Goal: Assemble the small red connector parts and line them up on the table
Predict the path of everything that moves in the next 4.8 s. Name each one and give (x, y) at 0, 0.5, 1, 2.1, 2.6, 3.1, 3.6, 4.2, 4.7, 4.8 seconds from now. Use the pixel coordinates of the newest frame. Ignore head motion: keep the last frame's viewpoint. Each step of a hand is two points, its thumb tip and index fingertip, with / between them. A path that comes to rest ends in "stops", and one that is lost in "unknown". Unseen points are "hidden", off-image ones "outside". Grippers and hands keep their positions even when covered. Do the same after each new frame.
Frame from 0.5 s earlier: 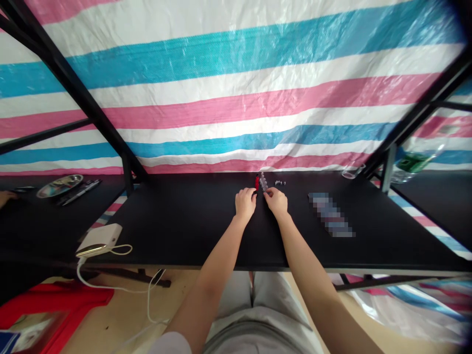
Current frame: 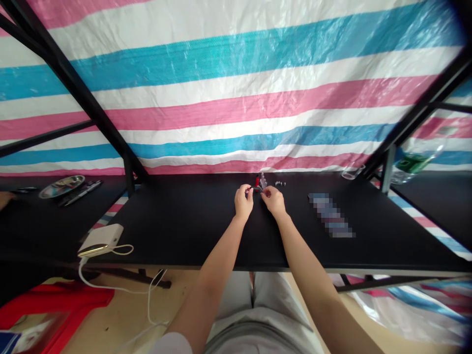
black connector sleeve: (250, 190) (248, 188) (249, 189) (240, 185) (226, 189) stops
red connector sleeve: (257, 183) (257, 183) (257, 183) (257, 183) (257, 183) (257, 183) (257, 183) (257, 183) (254, 193) (251, 194)
gray metal connector insert: (258, 191) (256, 190) (254, 192) (244, 186) hidden hidden hidden (228, 190) stops
left hand: (252, 190)/(252, 188) (248, 188)/(247, 186) (248, 187)/(247, 186) (242, 185)/(241, 185) (228, 192)/(226, 193) (230, 190)/(228, 191) (231, 191)/(228, 191) (256, 200)/(257, 186) (254, 193)/(255, 193) (250, 195)/(250, 193)

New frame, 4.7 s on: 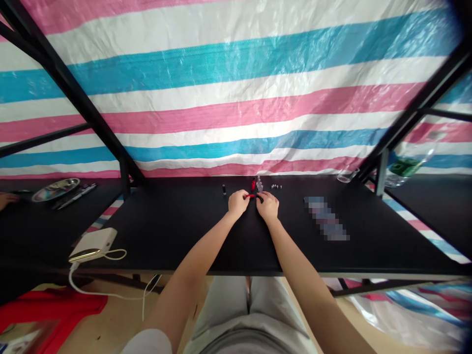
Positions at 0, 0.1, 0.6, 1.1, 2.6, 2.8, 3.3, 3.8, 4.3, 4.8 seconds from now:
red connector sleeve: (249, 197) (247, 197) (234, 196) (233, 195) (239, 195) (235, 190) (227, 189) stops
gray metal connector insert: hidden hidden (249, 189) (244, 196) (243, 198) (238, 195) (229, 194) stops
left hand: (249, 197)/(250, 196) (246, 198)/(245, 197) (232, 197)/(231, 196) (230, 197)/(229, 195) (237, 201)/(235, 190) (222, 199)/(220, 191) (217, 201)/(216, 194) (217, 201)/(217, 195) (252, 206)/(254, 189) (252, 192)/(253, 191)
right hand: (259, 199)/(256, 195) (258, 198)/(256, 194) (250, 198)/(249, 197) (247, 199)/(244, 194) (242, 199)/(241, 196) (235, 195)/(237, 193) (227, 194)/(228, 194) (230, 197)/(234, 197) (261, 196)/(260, 191) (257, 198)/(256, 191)

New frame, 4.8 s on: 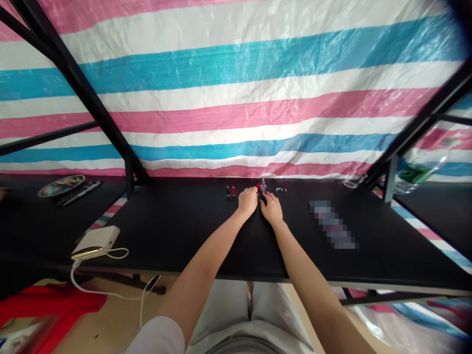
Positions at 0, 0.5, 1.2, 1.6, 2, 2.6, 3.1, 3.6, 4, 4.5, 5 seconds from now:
red connector sleeve: (257, 188) (248, 200) (238, 195) (239, 196) (239, 196) (249, 201) (252, 195) (239, 191) stops
gray metal connector insert: hidden hidden (248, 198) (248, 197) (248, 198) (253, 205) (254, 200) (239, 195) stops
left hand: (257, 194)/(259, 194) (245, 203)/(245, 201) (235, 198)/(234, 197) (235, 199)/(235, 197) (234, 198)/(233, 194) (245, 206)/(247, 195) (230, 200)/(228, 192) (225, 201)/(224, 194) (225, 201)/(224, 194) (252, 207)/(255, 192) (258, 189)/(260, 183)
right hand: (262, 201)/(261, 194) (259, 201)/(260, 194) (253, 203)/(252, 196) (254, 202)/(252, 195) (254, 203)/(251, 195) (251, 206)/(248, 198) (251, 201)/(252, 199) (238, 195)/(239, 196) (237, 195)/(239, 195) (266, 191)/(265, 191) (269, 192)/(268, 190)

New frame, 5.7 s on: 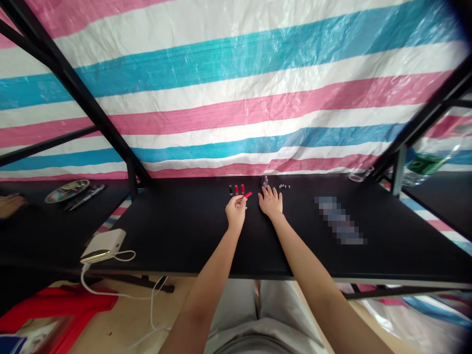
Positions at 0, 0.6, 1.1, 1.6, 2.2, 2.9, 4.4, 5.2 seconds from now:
black connector sleeve: hidden hidden hidden (261, 184) (261, 184) (261, 181) (249, 205) (245, 198)
gray metal connector insert: (265, 183) (255, 193) (255, 196) (251, 203) (249, 194) stops
gray metal connector insert: hidden (264, 183) (264, 183) (264, 183) (264, 183) (263, 179) (253, 205) (253, 197)
left hand: (246, 199)/(245, 197) (242, 199)/(241, 197) (249, 201)/(246, 193) (245, 201)/(246, 192) (239, 202)/(239, 195) (239, 203)/(239, 197) (250, 207)/(252, 201) (245, 200)/(244, 197)
right hand: (260, 195)/(261, 188) (263, 193)/(260, 191) (259, 193)/(257, 194) (250, 203)/(249, 201) (247, 194)/(249, 194) (262, 179)/(266, 177) (254, 207)/(254, 207) (258, 201)/(255, 198)

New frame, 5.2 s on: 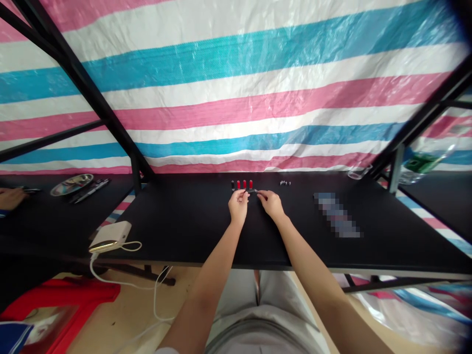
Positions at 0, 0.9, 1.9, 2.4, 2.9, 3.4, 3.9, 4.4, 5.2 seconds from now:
black connector sleeve: (249, 192) (254, 195) (258, 184) (259, 184) (259, 184) (259, 184) (259, 184) (264, 183) (254, 193)
left hand: (248, 193)/(247, 191) (254, 201)/(255, 186) (243, 198)/(245, 191) (241, 192)/(243, 194) (241, 193)/(243, 195) (241, 193)/(243, 195) (241, 192)/(243, 194) (242, 192)/(244, 194) (251, 192)/(250, 193)

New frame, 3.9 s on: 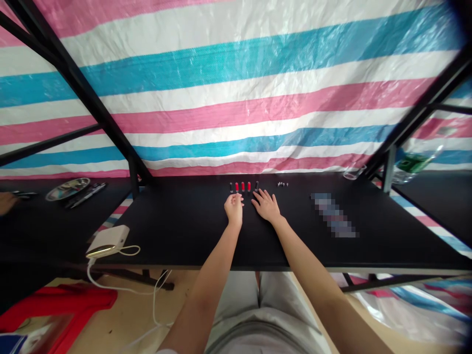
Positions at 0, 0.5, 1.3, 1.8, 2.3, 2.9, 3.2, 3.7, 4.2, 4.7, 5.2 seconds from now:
black connector sleeve: (257, 185) (262, 184) (252, 195) (252, 194) (250, 195) (261, 189) (263, 178) stops
gray metal connector insert: (257, 189) (254, 191) (250, 195) (252, 196) (250, 194) hidden hidden hidden hidden (266, 177) (266, 177)
left hand: (239, 194)/(241, 196) (240, 194)/(242, 196) (249, 194)/(249, 195) (246, 193)/(246, 194) (250, 197)/(250, 194) (247, 201)/(251, 196) (247, 200)/(250, 197) (247, 200)/(251, 197) (248, 200)/(251, 197) (252, 198)/(251, 184) (251, 188)/(250, 180)
right hand: (253, 201)/(253, 193) (259, 193)/(258, 191) (257, 198)/(253, 195) (255, 199)/(254, 193) (256, 198)/(253, 195) (261, 191)/(261, 191) (262, 181)/(264, 180) (262, 182)/(263, 180) (265, 182)/(264, 180) (266, 187)/(267, 183) (266, 191)/(264, 188)

